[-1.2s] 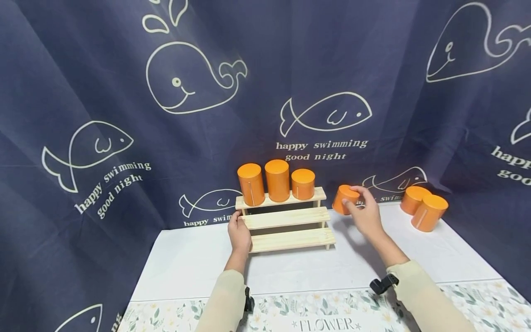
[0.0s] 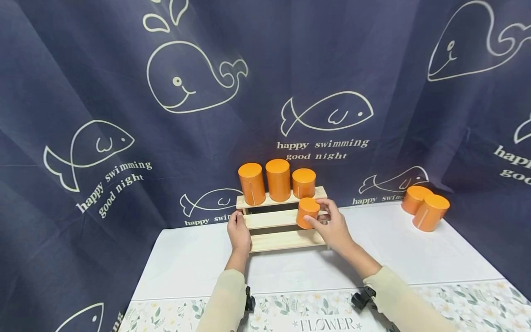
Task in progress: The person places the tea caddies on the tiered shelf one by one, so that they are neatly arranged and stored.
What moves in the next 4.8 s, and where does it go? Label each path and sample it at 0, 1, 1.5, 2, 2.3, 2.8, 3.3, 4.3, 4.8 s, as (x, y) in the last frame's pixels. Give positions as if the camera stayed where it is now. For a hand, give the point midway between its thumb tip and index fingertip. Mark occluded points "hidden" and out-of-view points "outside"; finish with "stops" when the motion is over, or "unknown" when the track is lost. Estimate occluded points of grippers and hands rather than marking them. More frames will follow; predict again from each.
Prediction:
small orange tea caddy: (308, 213) (278, 217) (271, 217) (265, 214) (261, 217) (259, 215) (258, 214) stops
right hand: (316, 211) (285, 216) (278, 214) (273, 211) (268, 215) (266, 217) (264, 219) stops

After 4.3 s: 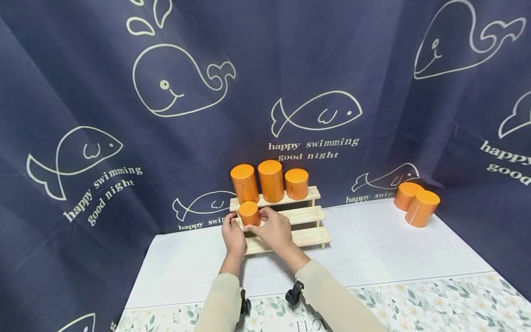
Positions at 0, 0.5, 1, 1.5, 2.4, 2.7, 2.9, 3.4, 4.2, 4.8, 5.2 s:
right hand: (256, 222) (255, 223) (258, 220) (280, 219) (331, 208) (350, 200) (364, 196) (402, 186) (436, 201) (431, 207) (428, 202)

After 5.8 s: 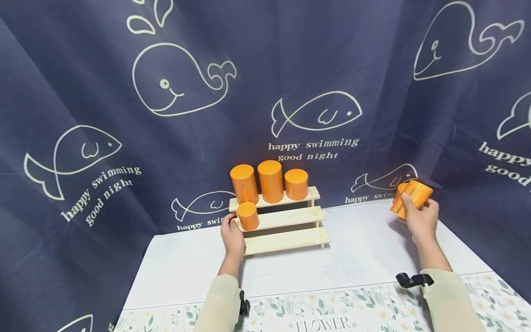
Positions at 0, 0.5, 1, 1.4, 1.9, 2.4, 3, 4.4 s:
tall slim orange tea caddy: (412, 200) (400, 198) (386, 200) (372, 203) (352, 207) (336, 204) (316, 206) (278, 210)
right hand: (420, 196) (410, 194) (395, 196) (382, 199) (361, 203) (343, 200) (324, 203) (286, 207)

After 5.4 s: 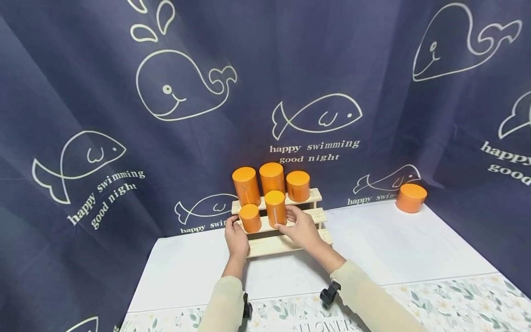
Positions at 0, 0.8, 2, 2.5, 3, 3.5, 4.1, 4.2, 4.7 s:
short wide orange tea caddy: (411, 197) (411, 197) (411, 197) (411, 198) (411, 198) (405, 194) (372, 193) (366, 193) (343, 197)
right hand: (284, 217) (309, 224) (391, 197) (419, 198) (421, 199) (416, 193) (381, 191) (375, 191) (351, 195)

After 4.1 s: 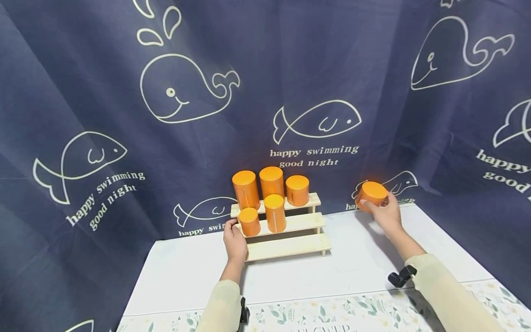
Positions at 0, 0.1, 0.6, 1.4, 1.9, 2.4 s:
short wide orange tea caddy: (371, 197) (365, 197) (343, 201) (315, 212) (304, 217) hidden
right hand: (379, 196) (373, 196) (350, 200) (321, 211) (311, 217) unknown

